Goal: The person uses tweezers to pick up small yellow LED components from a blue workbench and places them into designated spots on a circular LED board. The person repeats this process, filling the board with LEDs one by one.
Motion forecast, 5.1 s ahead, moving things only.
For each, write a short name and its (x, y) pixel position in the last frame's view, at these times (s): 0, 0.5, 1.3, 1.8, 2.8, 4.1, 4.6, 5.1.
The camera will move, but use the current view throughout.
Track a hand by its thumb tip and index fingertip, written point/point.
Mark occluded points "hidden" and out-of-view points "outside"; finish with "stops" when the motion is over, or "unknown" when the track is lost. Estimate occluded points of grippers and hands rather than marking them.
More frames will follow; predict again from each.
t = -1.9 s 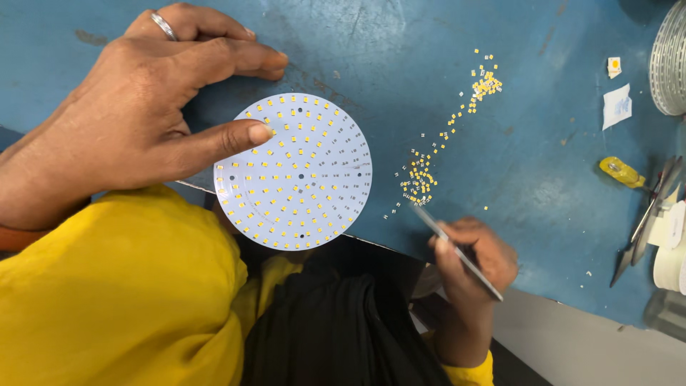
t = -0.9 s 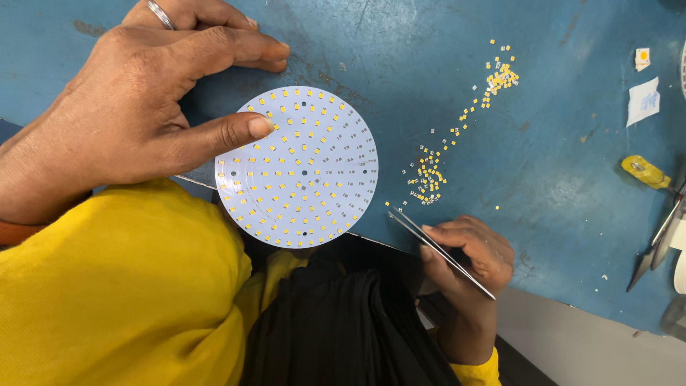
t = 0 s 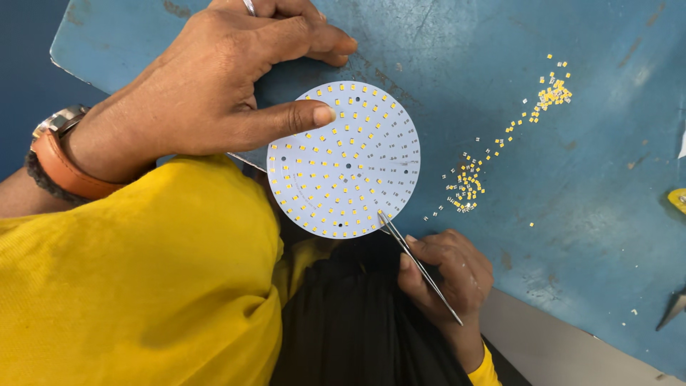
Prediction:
metal tweezers: (421, 269) (500, 241) (486, 241) (482, 238) (422, 259) (503, 229) (439, 242) (443, 238)
right hand: (403, 248)/(418, 249) (485, 221)/(495, 213) (465, 226)/(479, 215) (460, 224)/(475, 211) (404, 246)/(420, 237) (489, 213)/(497, 203) (414, 233)/(424, 219) (423, 230)/(434, 215)

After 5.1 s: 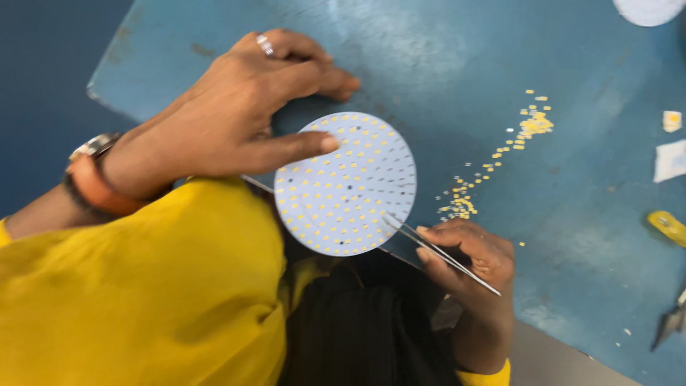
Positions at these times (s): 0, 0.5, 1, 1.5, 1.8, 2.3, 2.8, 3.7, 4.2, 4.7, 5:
metal tweezers: (444, 255) (494, 234) (495, 234) (447, 266) (450, 266) (478, 257) (484, 244) (538, 246) (455, 267) (500, 259) (485, 254)
left hand: (332, 151)/(347, 89) (335, 146)/(359, 70) (333, 137)/(363, 63) (329, 133)/(352, 64) (329, 131)/(350, 63) (326, 133)/(351, 64) (332, 137)/(353, 77) (329, 135)/(353, 69) (326, 129)/(348, 68) (329, 131)/(355, 66) (332, 132)/(355, 68)
right hand: (424, 248)/(434, 234) (477, 219)/(486, 208) (480, 220)/(489, 209) (425, 258)/(433, 247) (427, 254)/(437, 246) (454, 245)/(462, 232) (467, 231)/(479, 218) (559, 256)/(540, 252) (431, 257)/(440, 246) (473, 241)/(483, 230) (466, 241)/(476, 230)

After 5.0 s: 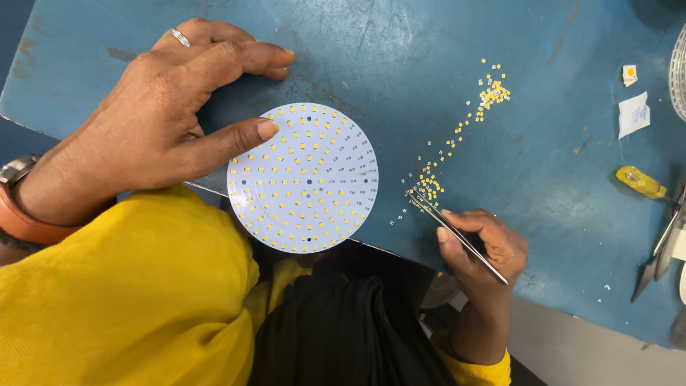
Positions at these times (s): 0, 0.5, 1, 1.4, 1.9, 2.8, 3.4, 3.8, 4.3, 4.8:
metal tweezers: (460, 238) (451, 246) (433, 240) (493, 250) (482, 203) (528, 177) outside (535, 176) (559, 77) (524, 177)
pile of small yellow LEDs: (452, 145) (452, 145) (452, 145) (452, 145) (452, 145) (513, 96) (484, 98) (442, 152) (492, 83) (438, 128)
left hand: (271, 134)/(283, 62) (269, 132)/(285, 59) (265, 134)/(280, 60) (224, 66)/outside outside outside outside outside outside (247, 51)/outside
right hand: (441, 227)/(449, 214) (428, 240)/(435, 228) (410, 234)/(415, 220) (496, 248)/(476, 238) (509, 219)/(484, 226) (518, 203)/(502, 193) outside (508, 186)/(498, 168) (543, 74)/(525, 68) (524, 173)/(509, 156)

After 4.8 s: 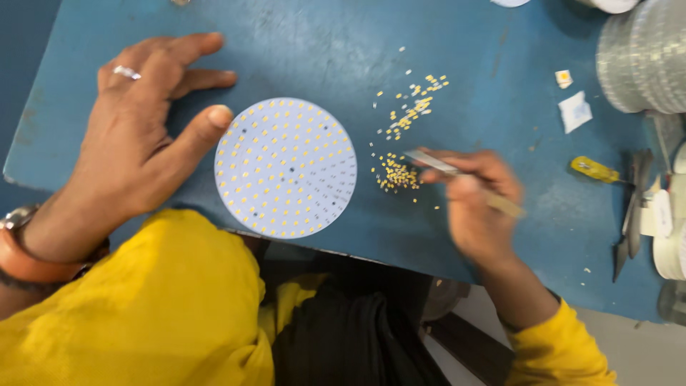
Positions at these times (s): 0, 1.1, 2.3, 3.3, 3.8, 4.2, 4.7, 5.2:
metal tweezers: (464, 182) (450, 256) (386, 255) (434, 254) (421, 233) (424, 234) (421, 235) (410, 249)
round white LED board: (286, 168) (298, 179) (280, 218) (294, 218) stops
left hand: (227, 118)/(210, 43) (259, 206)/(259, 112) (258, 234)/(263, 125) (253, 220)/(252, 114) (249, 211)/(247, 105) (247, 212)/(245, 105) (247, 213)/(245, 105) (253, 214)/(241, 111)
right hand: (463, 179)/(450, 168) (431, 243)/(440, 232) (364, 250)/(370, 238) (409, 246)/(412, 233) (401, 227)/(408, 216) (402, 224)/(409, 216) (401, 225)/(409, 216) (391, 252)/(391, 235)

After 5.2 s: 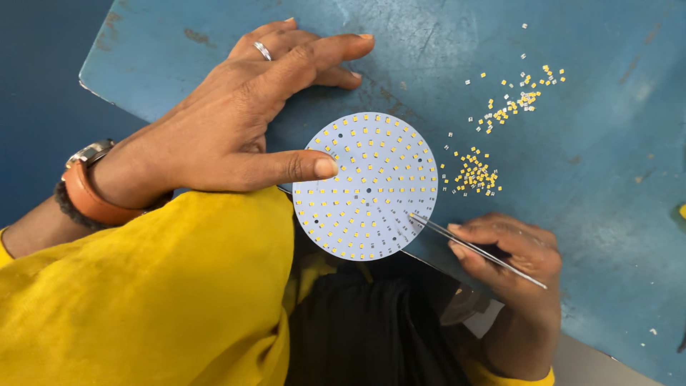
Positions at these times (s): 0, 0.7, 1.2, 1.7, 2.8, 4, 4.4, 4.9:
metal tweezers: (478, 251) (511, 229) (500, 230) (506, 231) (471, 222) (517, 201) (502, 217) (530, 206)
left hand: (332, 174)/(358, 37) (329, 167)/(361, 26) (329, 167)/(361, 27) (327, 166)/(361, 27) (335, 161)/(365, 31) (334, 163)/(364, 34) (329, 156)/(358, 25) (323, 163)/(354, 38)
right hand: (453, 246)/(460, 229) (487, 211)/(498, 201) (475, 214)/(489, 204) (485, 212)/(495, 202) (451, 219)/(457, 205) (492, 187)/(503, 177) (479, 202)/(488, 195) (495, 190)/(507, 178)

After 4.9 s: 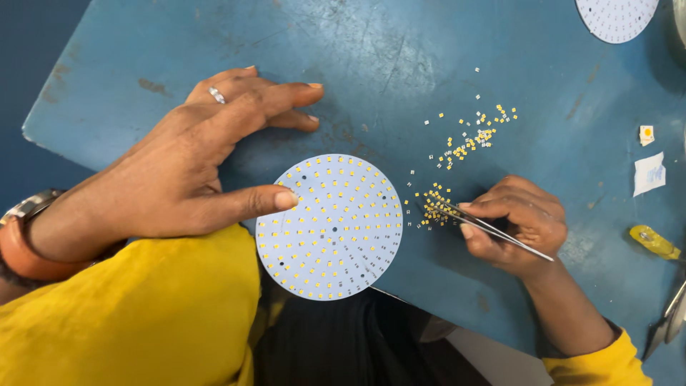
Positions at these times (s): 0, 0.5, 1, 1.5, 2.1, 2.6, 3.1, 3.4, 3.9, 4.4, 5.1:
metal tweezers: (493, 232) (480, 255) (477, 239) (473, 240) (458, 265) (445, 263) (473, 240) (472, 247) (471, 258) (472, 239) (457, 265)
right hand: (461, 217)/(471, 205) (446, 239)/(456, 229) (451, 225)/(461, 216) (449, 230)/(461, 217) (431, 261)/(437, 245) (420, 260)/(421, 245) (445, 231)/(457, 216) (444, 236)/(455, 223) (443, 244)/(453, 233) (445, 233)/(454, 217) (432, 263)/(435, 246)

